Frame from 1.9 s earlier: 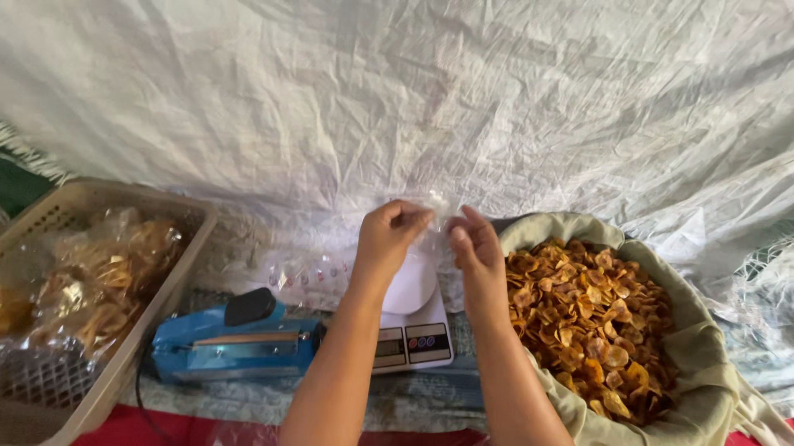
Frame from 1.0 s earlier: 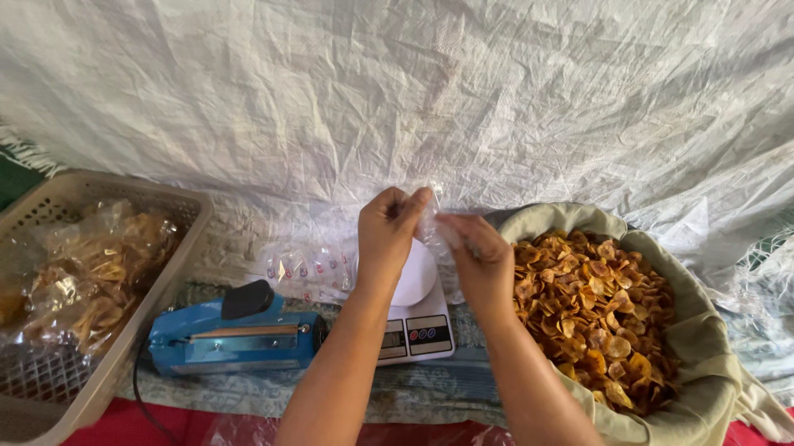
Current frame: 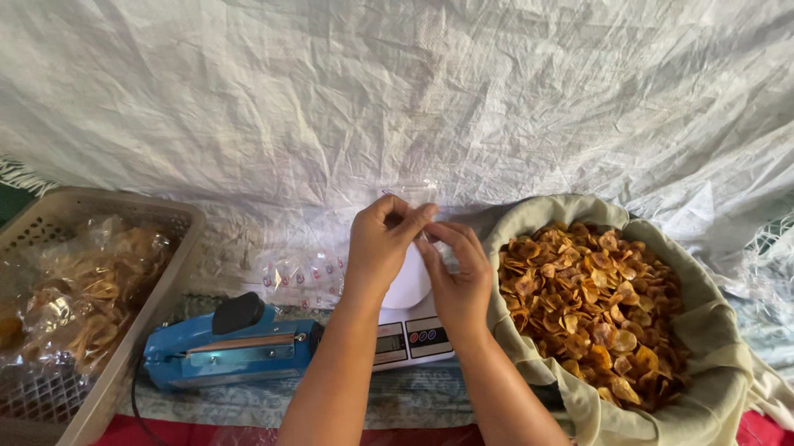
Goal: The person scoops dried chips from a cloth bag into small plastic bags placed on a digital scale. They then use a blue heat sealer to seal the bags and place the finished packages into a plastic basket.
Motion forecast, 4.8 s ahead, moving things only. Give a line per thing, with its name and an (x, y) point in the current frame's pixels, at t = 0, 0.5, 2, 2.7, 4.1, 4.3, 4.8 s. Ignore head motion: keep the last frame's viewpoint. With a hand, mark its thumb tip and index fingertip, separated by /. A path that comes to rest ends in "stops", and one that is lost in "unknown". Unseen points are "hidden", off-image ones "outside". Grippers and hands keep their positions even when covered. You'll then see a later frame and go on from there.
small clear plastic bag: (422, 217) (451, 221) (500, 280) (483, 263) (488, 276) stops
yellow dried chip: hidden hidden (535, 259) (484, 268) (486, 282) stops
left hand: (432, 210)/(417, 224) (444, 233)/(431, 217) (488, 296)/(496, 271) (468, 267)/(474, 235) (475, 284)/(477, 257) (474, 288)/(476, 260) (474, 285)/(472, 261)
right hand: (420, 244)/(433, 225) (485, 236)/(478, 230) (553, 264)/(546, 256) (632, 375)/(650, 329) (576, 284)/(577, 277) (577, 286)/(574, 280) (585, 291)/(584, 281)

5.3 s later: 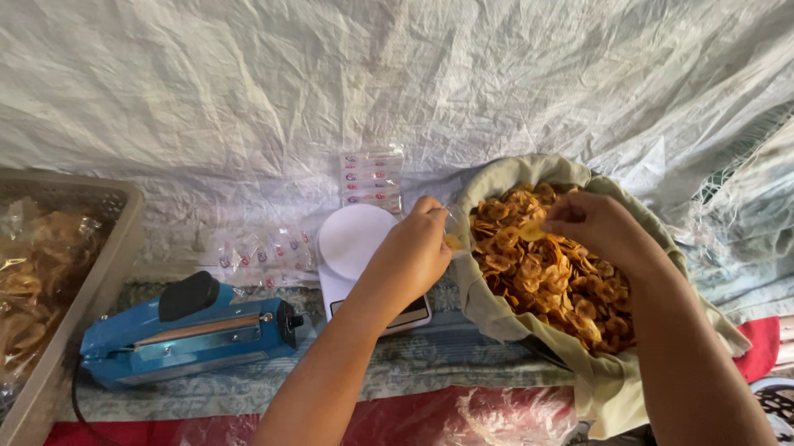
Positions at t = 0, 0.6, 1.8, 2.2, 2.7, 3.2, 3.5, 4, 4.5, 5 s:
small clear plastic bag: (453, 234) (450, 229) (458, 230) (462, 233) (469, 236) (467, 245) (468, 236) (464, 229) (470, 238) (472, 242)
yellow dried chip: hidden hidden hidden hidden hidden (532, 240) (483, 233) hidden hidden hidden
left hand: (440, 245)/(442, 220) (437, 240)/(437, 210) (446, 240)/(447, 212) (447, 246)/(446, 220) (455, 241)/(457, 214) (458, 262)/(454, 241) (461, 263)/(458, 234) (452, 237)/(453, 211) (458, 245)/(459, 222) (461, 253)/(460, 230)
right hand: (546, 229)/(547, 220) (517, 227)/(515, 216) (531, 272)/(525, 260) (566, 303)/(563, 290) (602, 343)/(598, 308) (542, 236)/(532, 223) (483, 231)/(480, 216) (578, 266)/(575, 255) (587, 256)/(582, 241) (578, 270)/(586, 260)

